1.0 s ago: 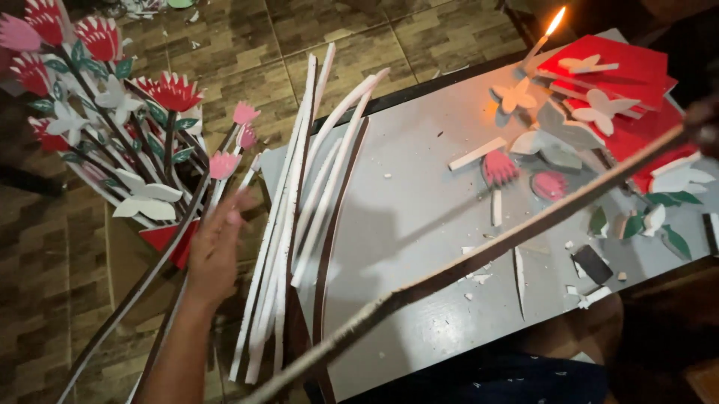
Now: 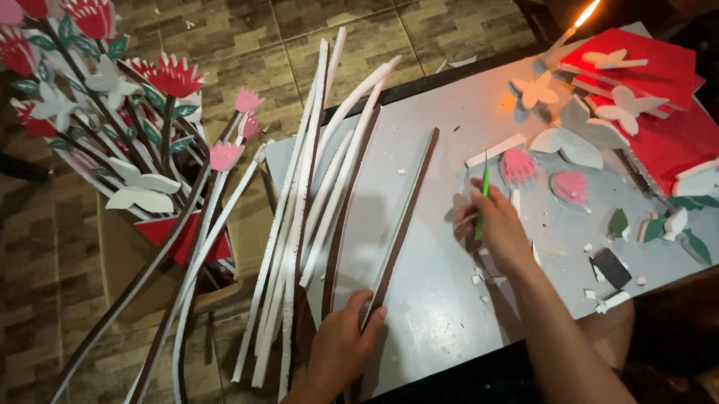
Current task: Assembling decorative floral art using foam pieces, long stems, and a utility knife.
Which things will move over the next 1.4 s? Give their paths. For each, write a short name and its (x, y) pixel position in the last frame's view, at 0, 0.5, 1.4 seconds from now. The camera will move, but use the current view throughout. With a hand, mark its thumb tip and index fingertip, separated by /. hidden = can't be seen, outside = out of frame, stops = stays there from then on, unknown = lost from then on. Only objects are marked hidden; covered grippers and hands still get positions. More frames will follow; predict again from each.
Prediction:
green utility knife: (483, 196) (452, 217) (432, 218)
left hand: (379, 313)/(372, 300) (384, 312)/(373, 302) (406, 231)/(410, 204)
right hand: (480, 194)/(468, 178) (450, 225)/(442, 205) (422, 234)/(435, 204)

